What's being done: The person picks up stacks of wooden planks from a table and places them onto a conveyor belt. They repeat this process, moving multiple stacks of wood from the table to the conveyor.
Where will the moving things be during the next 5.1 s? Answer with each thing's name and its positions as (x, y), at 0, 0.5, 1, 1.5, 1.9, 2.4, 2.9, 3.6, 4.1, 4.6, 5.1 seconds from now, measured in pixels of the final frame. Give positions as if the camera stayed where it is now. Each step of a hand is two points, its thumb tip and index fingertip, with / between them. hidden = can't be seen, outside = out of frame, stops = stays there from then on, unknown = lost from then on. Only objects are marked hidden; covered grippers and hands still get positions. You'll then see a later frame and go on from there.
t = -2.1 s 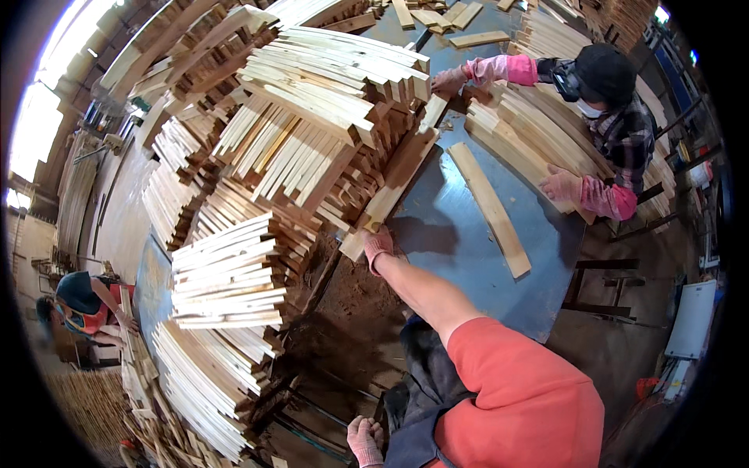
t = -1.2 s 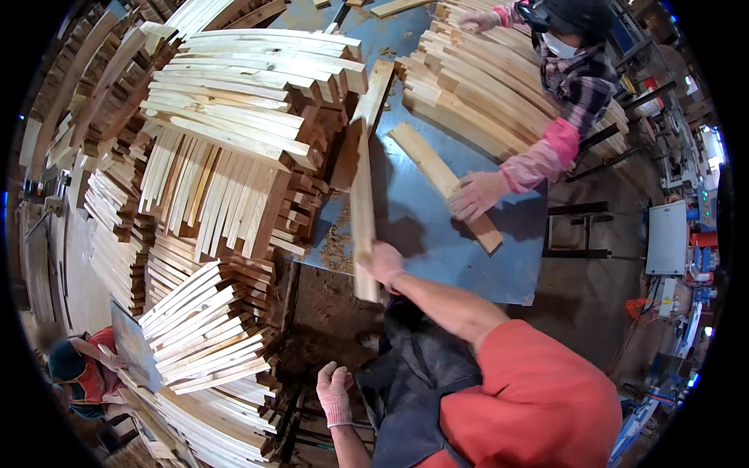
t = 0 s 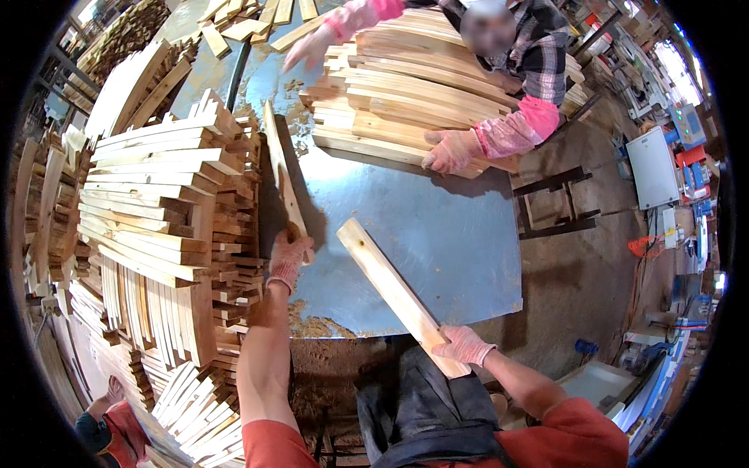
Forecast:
wooden plank with a dark knot: (401, 298) (401, 286) (407, 289) (389, 280) (397, 261) (245, 344) outside outside outside outside outside
pale wooden plank: (284, 181) (334, 274) (356, 294) (115, 320) (131, 266) (137, 263) stops
small bundle of planks: (220, 445) (220, 445) (220, 445) (220, 445) (220, 445) (220, 445) (220, 445) (220, 445) (220, 445) (220, 445) (235, 444)
left hand: (309, 241)/(301, 235) (335, 340)/(361, 324) (376, 374)/(379, 357) (204, 389)/(187, 366) (184, 277)/(187, 279) (225, 338)/(220, 317) (297, 463)/(286, 443) outside outside (235, 430)/(238, 431) (243, 426)/(249, 430)
right hand: (434, 350)/(442, 333) (426, 336)/(429, 326) (426, 324)/(425, 317) (415, 318)/(411, 308) (419, 312)/(417, 294) (399, 368)/(384, 343) (322, 442)/(302, 437) outside outside (216, 419)/(214, 406) (281, 428)/(258, 404)

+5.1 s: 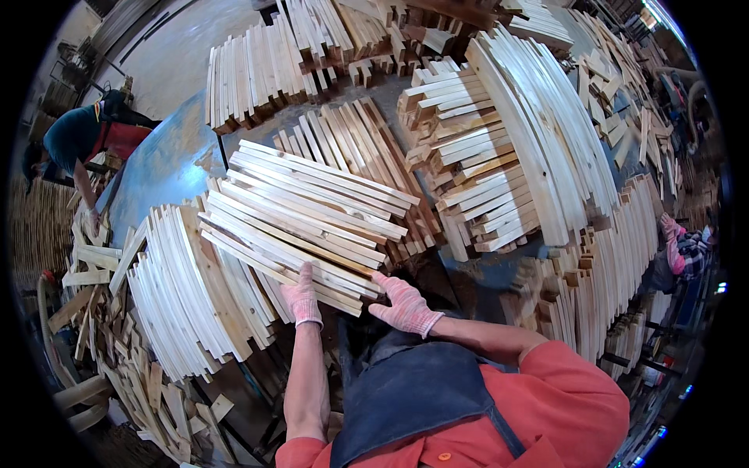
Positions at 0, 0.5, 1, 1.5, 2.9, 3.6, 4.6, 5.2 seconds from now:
small bundle of planks: (287, 267) (270, 266) (330, 210) (498, 147) (493, 101) stops
medium bundle of planks: (316, 204) (316, 204) (316, 204) (316, 204) (306, 206) (284, 215) (599, 159) (563, 189)
left hand: (310, 263)/(293, 266) (278, 279)/(279, 278) (342, 245)/(318, 216) (489, 178)/(461, 157) (314, 243)/(290, 255) (289, 268)/(255, 248) (585, 124)/(568, 119) (441, 43)/(436, 40)
right hand: (373, 311)/(376, 276) (277, 272)/(289, 265) (330, 225)/(353, 213) (506, 154)/(520, 141) (307, 161)/(326, 150) (301, 205)/(331, 193) (594, 198)/(606, 207) (525, 387)/(522, 307)

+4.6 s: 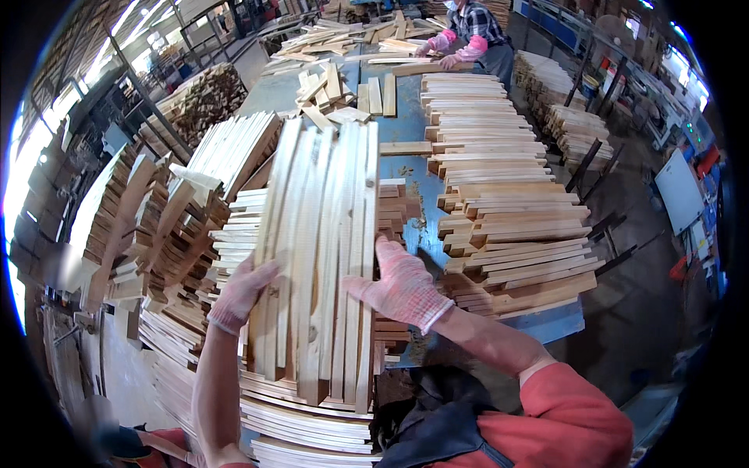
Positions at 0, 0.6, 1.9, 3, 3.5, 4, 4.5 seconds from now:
medium bundle of planks: (318, 252) (341, 293) (341, 293) (341, 293) (341, 293) (341, 293) hidden
wide row of planks: (307, 421) (307, 421) (307, 421) (308, 438) (339, 441) (343, 445) (377, 467)
left hand: (276, 264)/(282, 254) (191, 377)/(191, 357) outside (337, 467)/outside outside outside/(374, 466) outside
right hand: (347, 284)/(382, 237) outside/(338, 466) (334, 384)/(334, 363) (317, 385)/(311, 360) (366, 383)/(364, 376) (359, 384)/(363, 380) (386, 387)/(382, 385)

